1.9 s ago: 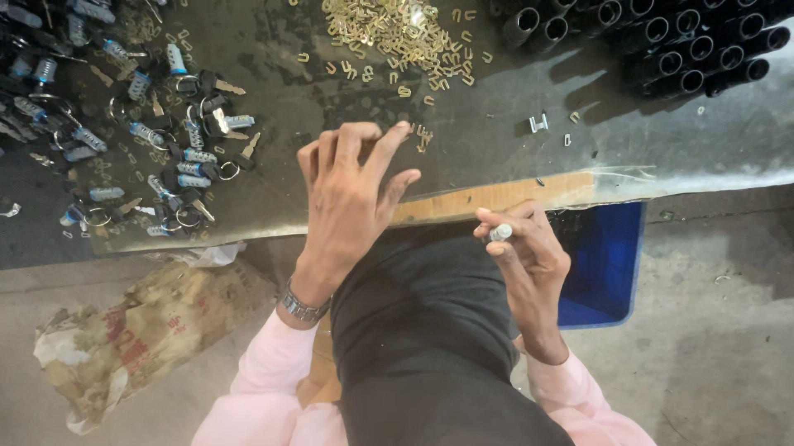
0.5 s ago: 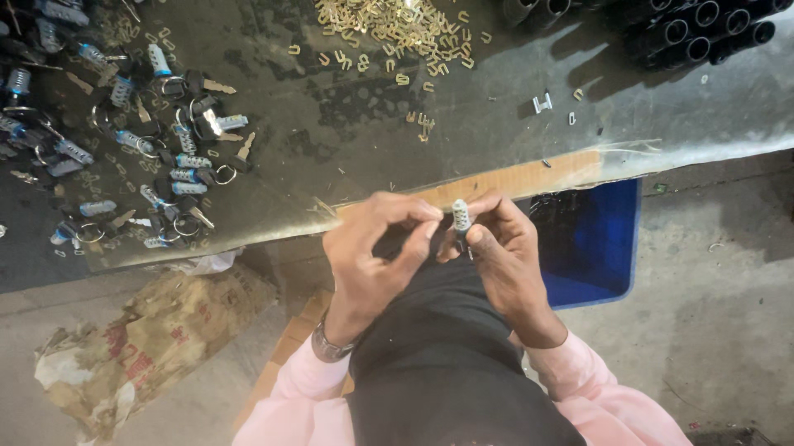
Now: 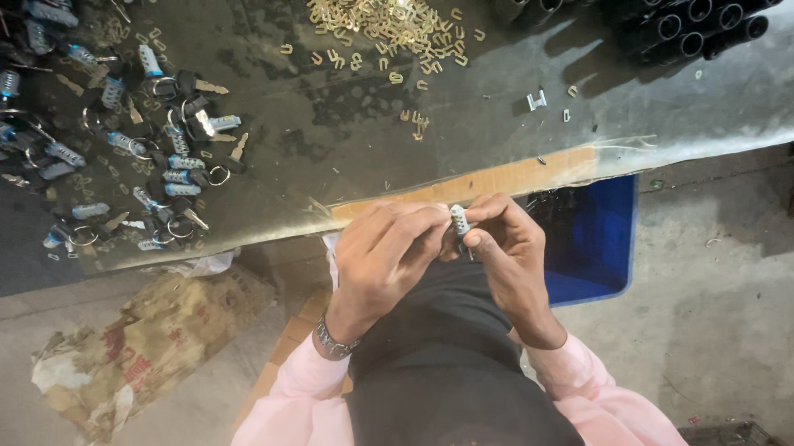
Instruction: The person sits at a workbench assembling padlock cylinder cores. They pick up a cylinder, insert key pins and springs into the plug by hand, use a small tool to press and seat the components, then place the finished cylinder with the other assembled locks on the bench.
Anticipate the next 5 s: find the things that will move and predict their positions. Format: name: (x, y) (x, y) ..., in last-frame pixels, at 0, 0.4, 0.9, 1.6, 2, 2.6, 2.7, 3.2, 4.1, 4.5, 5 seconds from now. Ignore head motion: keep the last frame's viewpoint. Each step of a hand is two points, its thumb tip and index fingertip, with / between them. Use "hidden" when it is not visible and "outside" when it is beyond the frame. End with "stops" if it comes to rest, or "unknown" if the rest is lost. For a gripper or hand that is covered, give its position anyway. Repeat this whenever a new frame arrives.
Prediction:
silver lock core with keys: (460, 223) (460, 222) (413, 247) (408, 243) (424, 234) (445, 243) hidden hidden hidden hidden hidden
silver lock core with keys: (221, 124) (221, 124) (221, 124) (221, 124) (221, 124) (221, 124) (221, 124) (221, 124) (502, 221) (490, 225) (467, 230)
black tubular lock housing: (540, 10) (540, 10) (540, 10) (578, 136) (524, 206) (469, 241) (466, 250) hidden hidden hidden hidden
left hand: (442, 222)/(435, 213) (443, 227)/(438, 213) (420, 261)/(423, 236) (388, 242)/(411, 229) (408, 240)/(420, 239) (430, 253)/(433, 242) (439, 260)/(444, 253) (232, 161)/(233, 142) (420, 161)/(419, 114) (428, 216)/(414, 164) (415, 240)/(412, 234)
right hand: (466, 232)/(467, 222) (466, 235)/(468, 225) (527, 137)/(546, 125) (568, 147)/(610, 108) (563, 212)/(532, 187) (483, 215)/(477, 229) (472, 219)/(469, 239) (583, 225)/(585, 222) (515, 224)/(484, 221) (482, 238)/(488, 217) (475, 238)/(465, 223)

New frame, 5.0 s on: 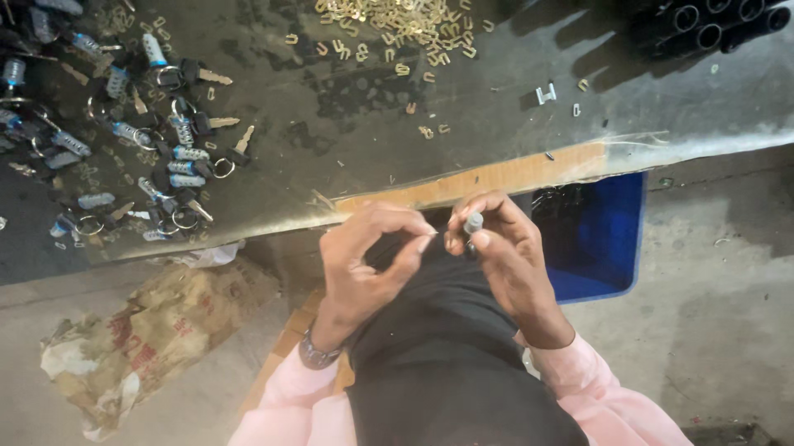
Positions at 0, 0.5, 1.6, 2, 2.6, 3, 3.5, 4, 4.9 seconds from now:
silver lock core with keys: (473, 225) (457, 223) (460, 219) (467, 231) (416, 238) (405, 214) (445, 230) (458, 235) hidden
silver lock core with keys: (186, 167) (186, 167) (186, 167) (186, 167) (186, 167) (186, 167) (186, 167) (186, 167) (244, 165)
black tubular lock housing: hidden hidden hidden hidden outside (521, 67) (483, 221) (471, 236) hidden
left hand: (419, 235)/(416, 228) (429, 224)/(426, 215) (441, 221)/(434, 213) (455, 235)/(448, 211) (432, 250)/(417, 224) (379, 230)/(403, 205) (420, 237)/(429, 233) (430, 246)/(428, 235) (252, 149)/(248, 153)
right hand: (480, 233)/(471, 218) (478, 225)/(462, 224) (477, 223)/(466, 216) (481, 231)/(472, 227) (531, 10)/outside (509, 83)/(555, 54) (527, 211)/(507, 197) (490, 215)/(485, 224) (508, 244)/(492, 232)

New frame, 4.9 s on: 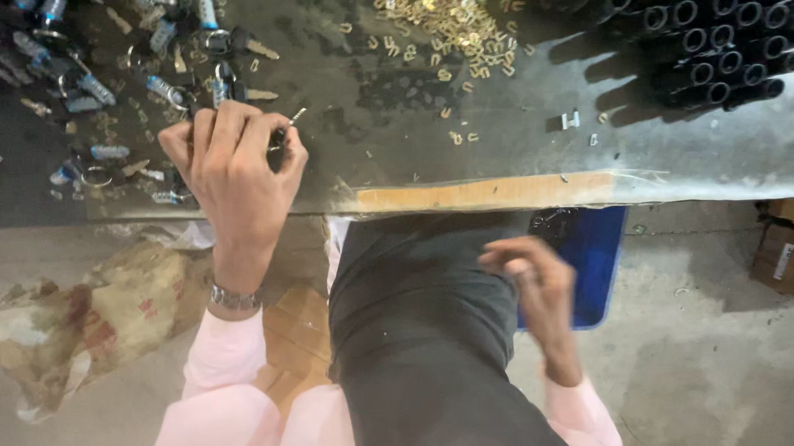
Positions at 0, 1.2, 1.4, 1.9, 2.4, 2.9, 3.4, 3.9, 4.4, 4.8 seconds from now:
silver lock core with keys: (275, 142) (494, 237) (487, 238) (479, 234) (477, 235) (488, 254) (513, 222) (477, 164) (591, 245) (526, 185)
left hand: (288, 128)/(285, 131) (456, 236)/(459, 223) (470, 239)/(470, 224) (469, 241)/(471, 227) (466, 240)/(469, 224) (476, 253)/(489, 234) (467, 227)/(464, 182) (415, 195)/(419, 151) (452, 232)/(461, 174) (456, 215)/(479, 171)
right hand: (515, 257)/(497, 246) (499, 246)/(486, 221) (492, 253)/(486, 231) (475, 249)/(486, 237) (475, 250)/(485, 240) (481, 272)/(494, 261) (497, 234)/(525, 225) (474, 178)/(492, 171) (535, 221)/(573, 227) (517, 197)/(544, 193)

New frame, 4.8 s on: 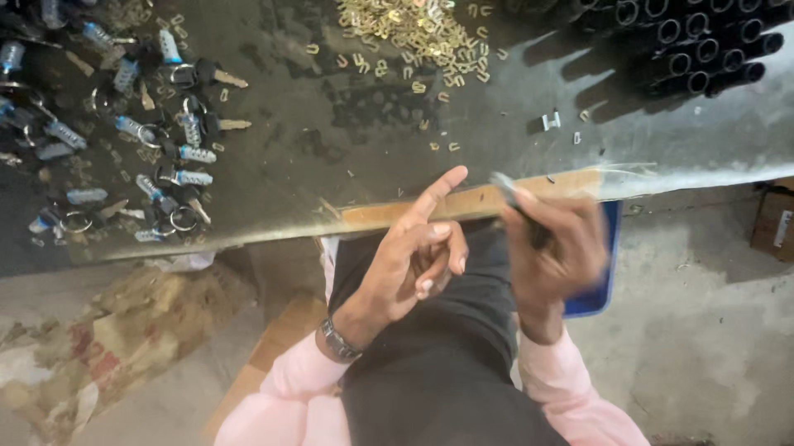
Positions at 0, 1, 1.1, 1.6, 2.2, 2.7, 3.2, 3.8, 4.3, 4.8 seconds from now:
silver lock core with keys: (509, 193) (529, 211) (523, 216) (483, 225) (458, 234) (446, 236) (456, 231) (455, 235) (500, 251) (499, 245)
left hand: (442, 227)/(463, 178) (393, 220)/(386, 190) (407, 232)/(397, 195) (396, 236)/(393, 201) (373, 233)/(370, 228) (407, 242)/(404, 236) (444, 241)/(435, 237) (446, 243)/(435, 241) (476, 221)/(479, 204) (442, 183)/(459, 160)
right hand: (502, 204)/(528, 199) (535, 224)/(537, 197) (527, 229)/(525, 189) (482, 235)/(484, 214) (465, 244)/(460, 226) (459, 245)/(448, 230) (461, 245)/(460, 230) (452, 249)/(468, 237) (503, 262)/(496, 245) (507, 256)/(501, 244)

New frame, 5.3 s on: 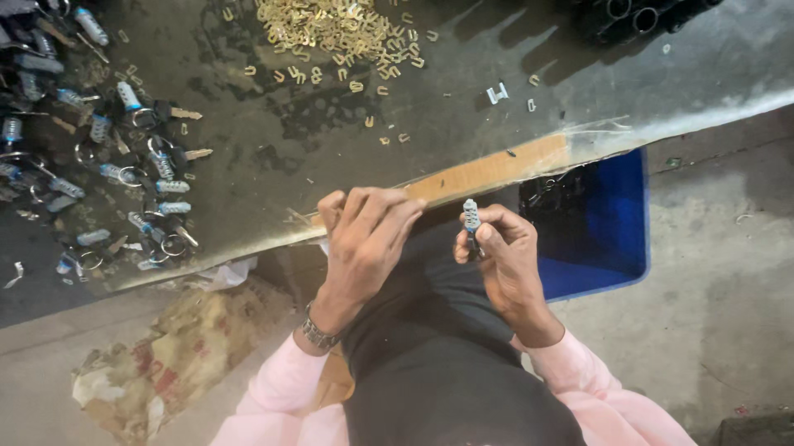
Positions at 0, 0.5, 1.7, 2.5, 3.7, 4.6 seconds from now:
silver lock core with keys: (471, 218) (447, 221) (427, 265) (392, 252) (385, 263) (385, 307)
black tubular lock housing: hidden hidden hidden (534, 225) (417, 261) (424, 301)
small brass U-shaped clip: (422, 206) (413, 220) hidden hidden hidden hidden
left hand: (419, 216)/(420, 203) (407, 225)/(397, 208) (431, 274)/(426, 252) (383, 253)/(402, 243) (375, 271)/(369, 262) (380, 318)/(378, 299)
right hand: (483, 227)/(473, 222) (460, 231)/(451, 226) (565, 174)/(579, 151) (551, 232)/(544, 198) (427, 249)/(438, 238) (420, 266)/(425, 279)

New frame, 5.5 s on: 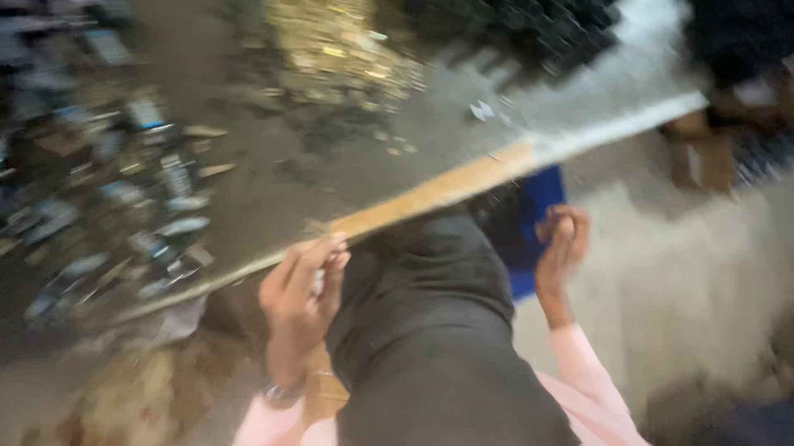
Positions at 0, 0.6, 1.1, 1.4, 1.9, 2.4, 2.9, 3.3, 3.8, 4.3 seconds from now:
silver lock core with keys: (176, 177) (158, 177) (410, 209) (443, 230) (411, 206) (424, 159) (447, 195) (433, 224) (431, 227) (444, 255)
left hand: (345, 250)/(338, 235) (181, 165)/(149, 159) (417, 241)/(408, 225) (423, 201)/(403, 152) (410, 219)/(392, 152) (383, 228)/(381, 224) (392, 226)/(386, 216) (410, 234)/(405, 224) (424, 233)/(420, 222) (444, 260)/(441, 237)
right hand: (569, 219)/(556, 211) (377, 267)/(367, 243) (432, 202)/(405, 210) (470, 220)/(449, 211) (423, 234)/(425, 204) (425, 183)/(442, 159) (435, 205)/(452, 187) (433, 234)/(443, 219) (429, 242)/(442, 224) (449, 265)/(458, 239)

